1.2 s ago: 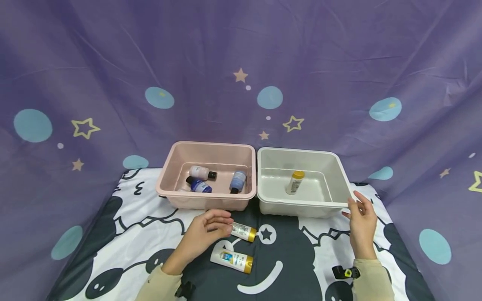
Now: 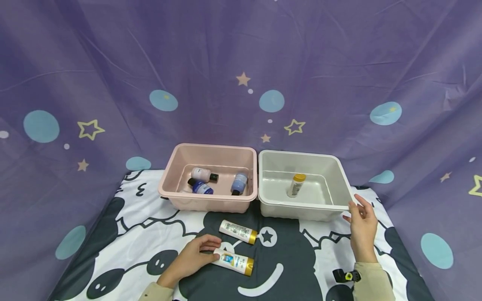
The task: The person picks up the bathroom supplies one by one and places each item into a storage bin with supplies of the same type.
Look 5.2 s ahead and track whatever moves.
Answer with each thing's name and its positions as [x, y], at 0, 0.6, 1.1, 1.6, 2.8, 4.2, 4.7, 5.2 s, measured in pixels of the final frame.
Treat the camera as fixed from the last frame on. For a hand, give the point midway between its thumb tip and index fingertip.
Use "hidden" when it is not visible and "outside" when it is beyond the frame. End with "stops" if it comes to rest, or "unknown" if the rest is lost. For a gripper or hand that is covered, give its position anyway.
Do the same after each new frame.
white bottle with gold cap and blue label: [233, 262] [233, 262] [233, 261] [234, 261] [258, 216] [306, 160] [298, 176] [298, 176]
left hand: [217, 247] [218, 252] [218, 254] [219, 251] [236, 206] [293, 149] [288, 149] [284, 146]

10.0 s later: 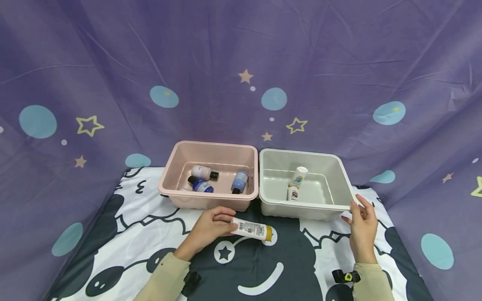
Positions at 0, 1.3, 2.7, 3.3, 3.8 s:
white bottle with gold cap and printed text: [251, 229] [290, 161] [295, 172] [279, 181] [279, 181]
left hand: [231, 220] [270, 151] [292, 149] [282, 145] [265, 157]

